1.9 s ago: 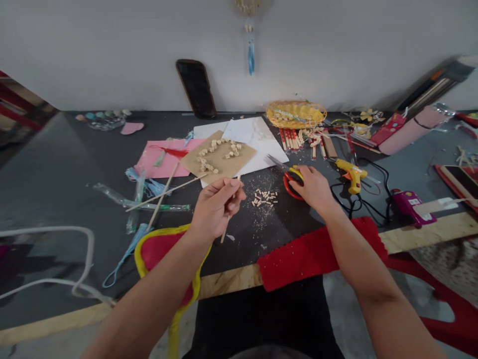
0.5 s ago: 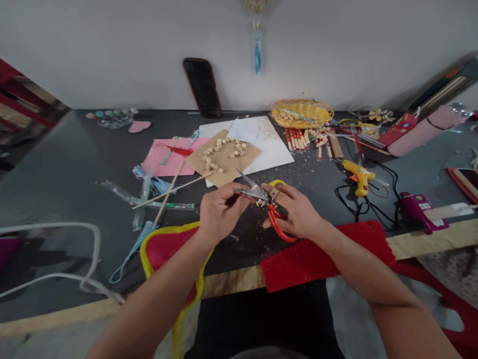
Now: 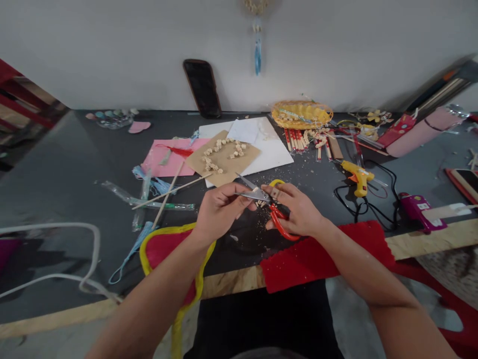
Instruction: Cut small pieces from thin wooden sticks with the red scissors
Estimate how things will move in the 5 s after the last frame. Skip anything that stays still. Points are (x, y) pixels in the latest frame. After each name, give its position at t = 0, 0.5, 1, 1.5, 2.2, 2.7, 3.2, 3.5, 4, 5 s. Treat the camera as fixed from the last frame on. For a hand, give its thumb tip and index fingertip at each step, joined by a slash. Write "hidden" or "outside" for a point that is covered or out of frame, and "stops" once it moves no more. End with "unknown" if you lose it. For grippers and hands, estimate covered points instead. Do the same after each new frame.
right hand: (266, 226)/(261, 187) (266, 221)/(261, 189) (263, 230)/(260, 188) (264, 229)/(260, 189) (263, 229)/(261, 189) (263, 227)/(261, 194) (262, 227)/(261, 190) (262, 230)/(260, 191) (261, 223)/(261, 198) (261, 229)/(259, 194)

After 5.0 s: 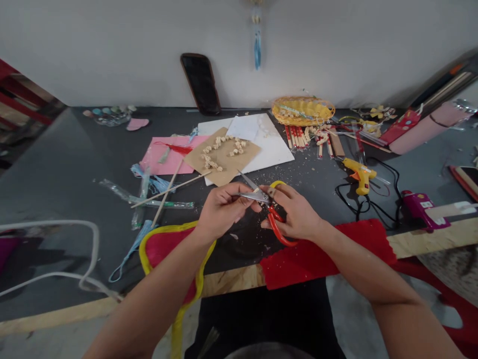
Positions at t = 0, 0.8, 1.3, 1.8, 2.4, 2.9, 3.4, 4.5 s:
red and yellow handled scissors: (269, 200) (270, 204) (284, 186) (283, 185) (295, 173) (298, 172) (296, 172) (274, 188)
thin wooden stick: hidden (248, 199) (242, 188) (244, 185) (248, 203) (251, 219) (253, 219) (245, 217)
left hand: (259, 195)/(255, 199) (258, 193)/(256, 201) (251, 185)/(250, 186) (259, 183)/(257, 182) (266, 171)/(260, 176) (272, 190)/(265, 193) (267, 191)/(263, 193) (251, 187)/(250, 186)
right hand: (261, 228)/(259, 192) (263, 226)/(267, 212) (281, 198)/(281, 174) (281, 195)/(280, 173) (292, 183)/(296, 162) (293, 179)/(289, 170) (299, 183)/(303, 170) (276, 201)/(271, 177)

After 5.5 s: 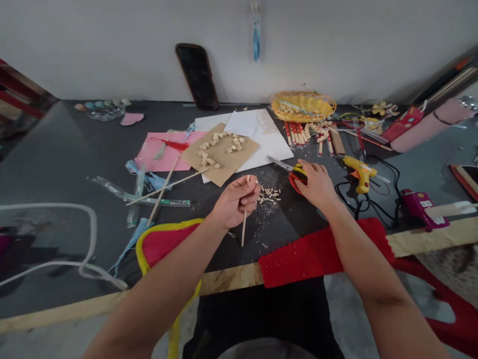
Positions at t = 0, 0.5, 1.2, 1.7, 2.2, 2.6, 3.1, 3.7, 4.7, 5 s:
thin wooden stick: (246, 211) (252, 219) (236, 211) (239, 209) stops
left hand: (258, 185)/(254, 185) (272, 194)/(269, 196) (257, 182)/(260, 174) (258, 183)/(257, 177) (258, 183)/(258, 177) (260, 184)/(258, 177) (261, 183)/(259, 178) (251, 179)/(250, 173) (253, 180)/(252, 174) (255, 181)/(253, 175)
right hand: (298, 179)/(298, 161) (274, 196)/(269, 195) (282, 186)/(275, 186) (285, 184)/(279, 185) (271, 202)/(271, 199) (272, 196)/(272, 197) (287, 179)/(283, 181) (286, 185)/(280, 185) (271, 195)/(275, 192) (272, 194)/(274, 193)

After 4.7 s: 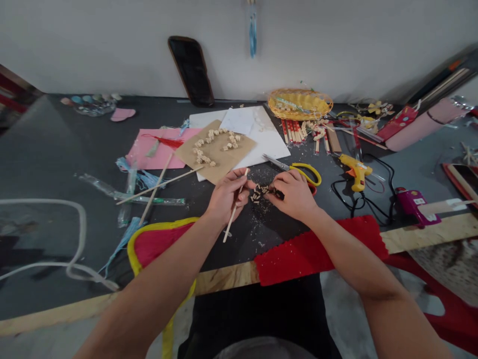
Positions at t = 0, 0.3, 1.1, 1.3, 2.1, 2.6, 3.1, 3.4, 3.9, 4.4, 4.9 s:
red and yellow handled scissors: (291, 170) (291, 170) (291, 170) (291, 170) (291, 170) (291, 170) (290, 171) (289, 171) (293, 152) (271, 199) (270, 201)
thin wooden stick: (235, 205) (237, 205) (243, 216) (244, 217) (259, 206) (261, 203) (248, 197) (242, 213) (238, 209) (233, 209) (233, 210)
left hand: (249, 179)/(248, 172) (251, 180)/(249, 173) (265, 194)/(269, 188) (266, 198)/(270, 193) (275, 203)/(272, 208) (273, 199)/(272, 203) (263, 192)/(263, 196) (257, 192)/(255, 198) (249, 192)/(251, 196) (248, 203)/(247, 206) (247, 206)/(243, 215)
right hand: (267, 194)/(271, 190) (268, 193)/(270, 191) (270, 189)/(273, 189) (270, 195)/(273, 191) (272, 205)/(273, 201) (273, 202)/(273, 195) (294, 174)/(291, 168) (295, 181)/(296, 167) (292, 175)/(300, 149) (275, 218)/(265, 187) (274, 224)/(261, 191)

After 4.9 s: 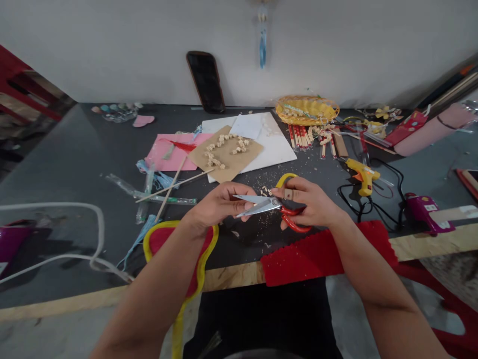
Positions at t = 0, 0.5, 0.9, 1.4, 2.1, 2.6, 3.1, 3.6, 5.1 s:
red and yellow handled scissors: (278, 202) (281, 191) (293, 183) (286, 185) (290, 182) (290, 182) (290, 182) (290, 182) (276, 192)
thin wooden stick: (243, 209) (247, 204) (266, 201) (267, 203) (267, 201) (267, 200) (267, 200) (267, 199) (253, 186)
left hand: (257, 205)/(252, 214) (257, 198)/(253, 204) (277, 196)/(269, 206) (278, 199)/(275, 208) (278, 199)/(275, 202) (278, 199)/(275, 202) (277, 200)/(276, 202) (273, 199)/(275, 204) (260, 185)/(259, 185)
right hand: (281, 225)/(269, 193) (284, 206)/(279, 181) (279, 205)/(284, 179) (274, 207)/(278, 186) (275, 205)/(279, 181) (275, 204)/(280, 181) (275, 204)/(280, 180) (276, 203)/(280, 180) (271, 211)/(271, 185)

